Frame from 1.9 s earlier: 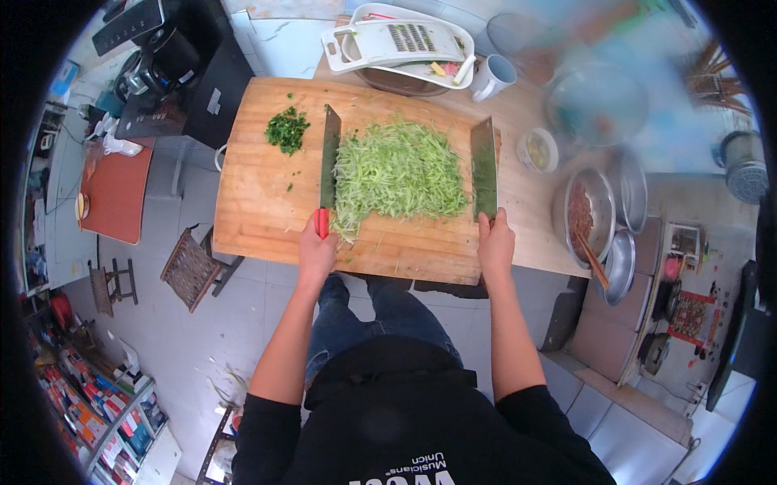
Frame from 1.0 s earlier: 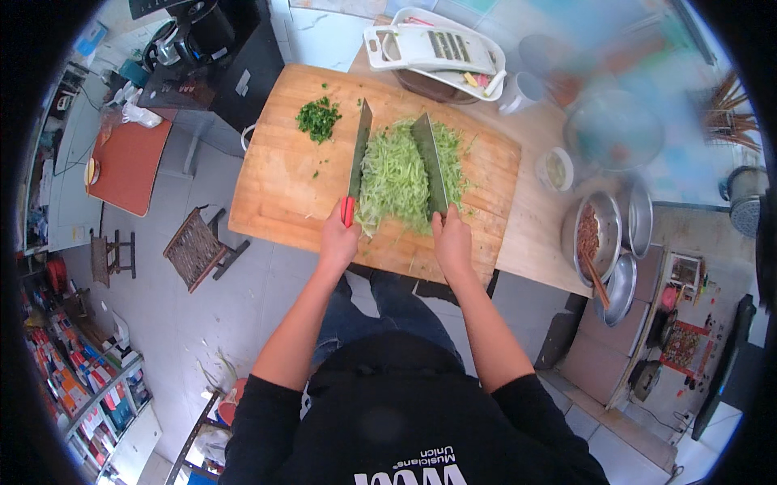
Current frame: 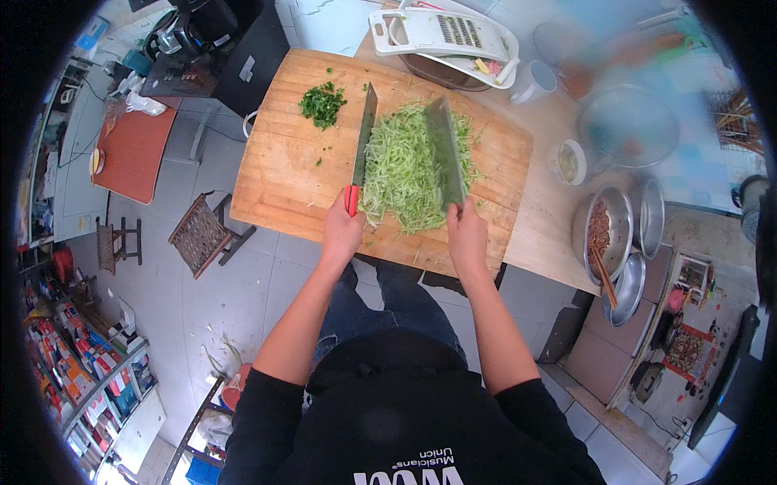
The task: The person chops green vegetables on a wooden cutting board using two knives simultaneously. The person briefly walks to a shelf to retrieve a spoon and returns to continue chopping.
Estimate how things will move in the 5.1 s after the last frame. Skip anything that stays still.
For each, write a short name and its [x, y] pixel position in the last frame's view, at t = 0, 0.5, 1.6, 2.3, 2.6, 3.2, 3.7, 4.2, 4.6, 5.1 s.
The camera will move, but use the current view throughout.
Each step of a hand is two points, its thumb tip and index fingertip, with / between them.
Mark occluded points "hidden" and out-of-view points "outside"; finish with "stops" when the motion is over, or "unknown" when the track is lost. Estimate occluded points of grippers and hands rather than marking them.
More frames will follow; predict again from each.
red-handled cleaver: [363, 148] [361, 149] [368, 155] [380, 157] [374, 158] [377, 148] stops
wooden-handled cleaver: [448, 166] [463, 168] [436, 184] [464, 163] [431, 132] [436, 158] [402, 163] [415, 163] [441, 162] [448, 171]
pile of shredded green vegetables: [412, 165] [410, 167] [426, 160] [422, 156] [425, 148] stops
left hand: [357, 214]/[359, 195] [355, 216]/[354, 191] [361, 217]/[356, 190] [375, 224]/[369, 196] [377, 223]/[366, 197] [373, 210]/[365, 183] [369, 215]/[364, 188] stops
right hand: [454, 207]/[460, 208] [470, 206]/[473, 209] [457, 229]/[464, 232] [477, 206]/[456, 220] [450, 161]/[428, 179] [444, 189]/[428, 206] [417, 190]/[398, 215] [427, 191]/[414, 216] [446, 199]/[425, 221] [456, 208]/[433, 228]

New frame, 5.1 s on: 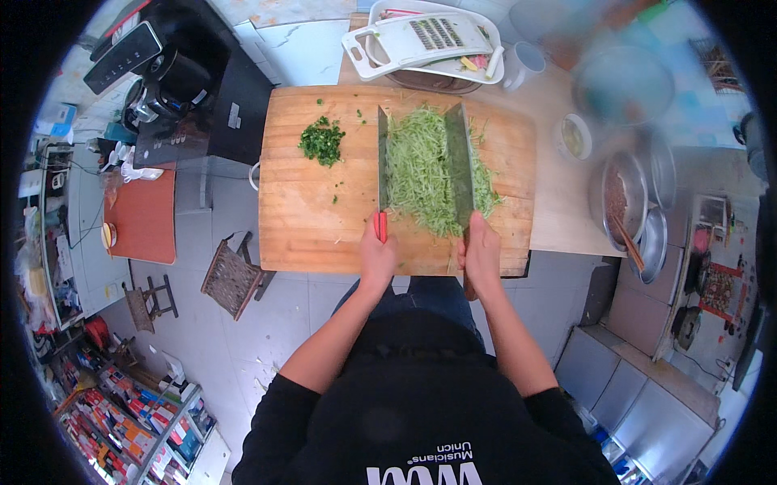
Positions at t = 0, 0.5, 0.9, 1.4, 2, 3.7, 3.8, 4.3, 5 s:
wooden-handled cleaver: [461, 178] [468, 181] [472, 187] [510, 186] [507, 156] [441, 178] [450, 174] [464, 182] [443, 167]
right hand: [476, 213]/[458, 236] [484, 213]/[471, 235] [486, 215]/[474, 237] [518, 218]/[503, 237] [522, 184]/[523, 178] [463, 208]/[452, 232] [465, 207]/[456, 232] [473, 212]/[458, 235] [451, 206]/[439, 225]

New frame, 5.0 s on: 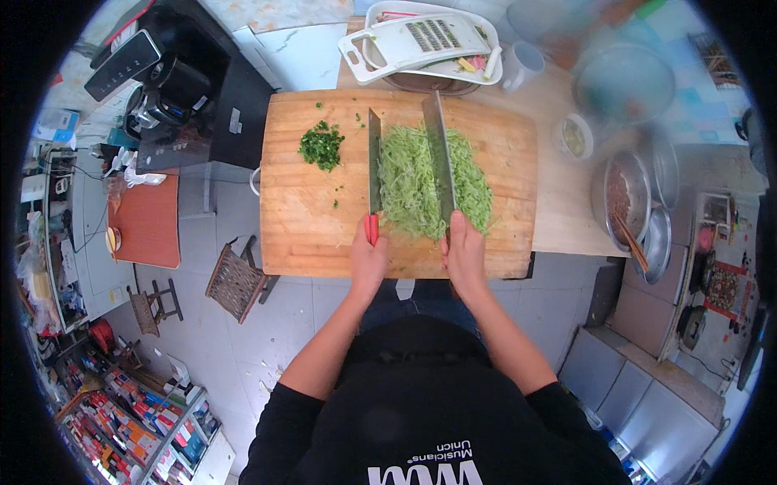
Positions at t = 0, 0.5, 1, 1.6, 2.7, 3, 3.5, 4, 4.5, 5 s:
red-handled cleaver: [374, 175] [360, 182] [342, 179] [562, 218] hidden hidden hidden hidden hidden hidden
wooden-handled cleaver: [442, 170] [499, 174] [476, 177] [572, 214] hidden hidden hidden hidden hidden hidden
left hand: [381, 236]/[376, 219] [357, 222]/[367, 221] [347, 226]/[330, 219] [570, 232]/[563, 230] [729, 250]/[731, 244] [738, 226]/[738, 222] [730, 213]/[729, 213] [733, 207]/[728, 198] [731, 209]/[727, 201] [732, 213]/[727, 206]
right hand: [450, 210]/[439, 229] [511, 215]/[521, 197] [488, 222]/[490, 217] [609, 352]/[603, 353] [685, 324]/[684, 325] [732, 271]/[732, 269] [738, 239]/[739, 238] [734, 198]/[733, 198] [733, 200]/[732, 202] [735, 216]/[733, 216]

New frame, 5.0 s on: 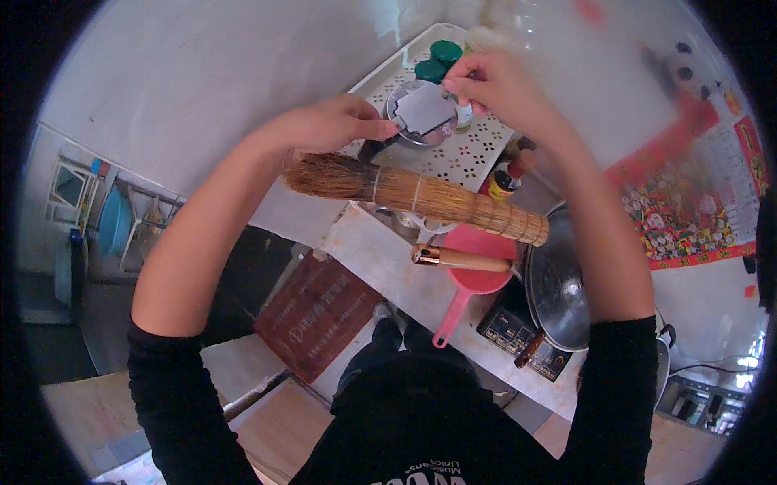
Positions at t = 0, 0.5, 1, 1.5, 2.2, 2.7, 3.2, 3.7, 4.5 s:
long metal spoon: hidden [466, 154] [460, 143] [472, 120] [464, 117] [465, 117] [469, 115] [473, 113] [504, 269]
glass seasoning jar with flip lid: [418, 118] [414, 140] [413, 143] [413, 130] [405, 132] [406, 134] [415, 135] [408, 130] hidden
left hand: [401, 130]/[381, 135] [407, 113]/[399, 124] [417, 113]/[406, 124] [378, 112]/[380, 125] [375, 124]/[370, 139] [376, 125]/[376, 137] [397, 120]/[387, 131] [378, 120]/[370, 136] [279, 319]/[296, 308]
right hand: [443, 89]/[449, 92] [486, 122]/[483, 109] [481, 137]/[482, 146] [507, 109]/[506, 128] [504, 105]/[501, 124] [502, 104]/[499, 123] [467, 113]/[475, 129] [508, 100]/[505, 118] [563, 245]/[564, 254]

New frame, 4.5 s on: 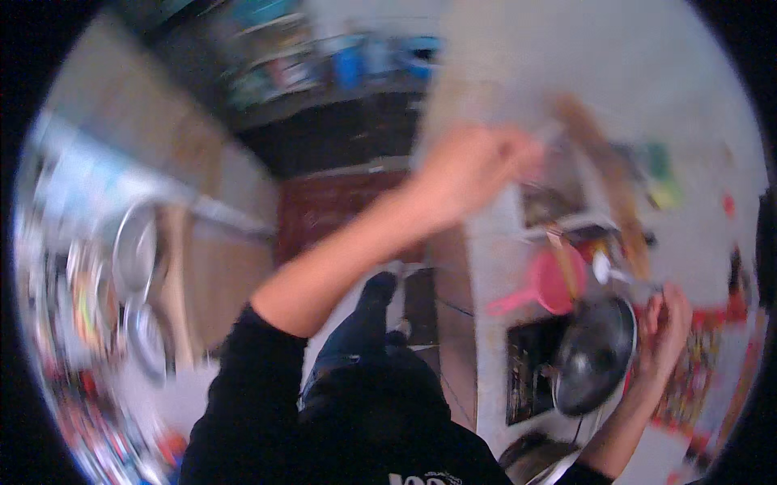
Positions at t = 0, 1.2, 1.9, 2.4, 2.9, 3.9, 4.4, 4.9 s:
long metal spoon: [629, 278] [84, 336] [77, 289] [85, 303] [77, 293] [68, 309] [64, 341] [159, 474]
left hand: [538, 155]/[525, 166] [191, 454]/[195, 453] [137, 424]/[142, 424] [114, 402]/[117, 402] [113, 396]/[115, 396] [111, 392]/[114, 393] [104, 381]/[108, 385] [155, 420]/[158, 417]
right hand: [672, 284]/[666, 291] [79, 325]/[82, 327] [76, 285]/[79, 288] [82, 298]/[85, 302] [74, 286]/[77, 290] [67, 309]/[67, 309] [64, 346]/[67, 346] outside

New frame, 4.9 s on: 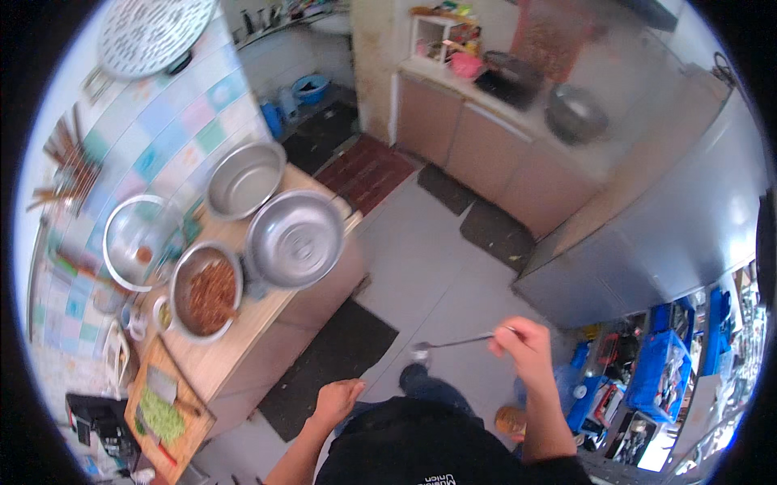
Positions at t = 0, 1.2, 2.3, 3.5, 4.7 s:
long metal spoon: [458, 343] [537, 41] [456, 7] hidden hidden
glass seasoning jar with flip lid: hidden outside [449, 16] hidden hidden
left hand: [362, 386]/[361, 385] [442, 1]/[439, 1] [444, 11]/[436, 18] [499, 160]/[483, 156] outside
right hand: [495, 334]/[492, 341] [551, 34]/[553, 41] [455, 3]/[458, 8] [482, 210]/[474, 221] [201, 399]/[183, 377]

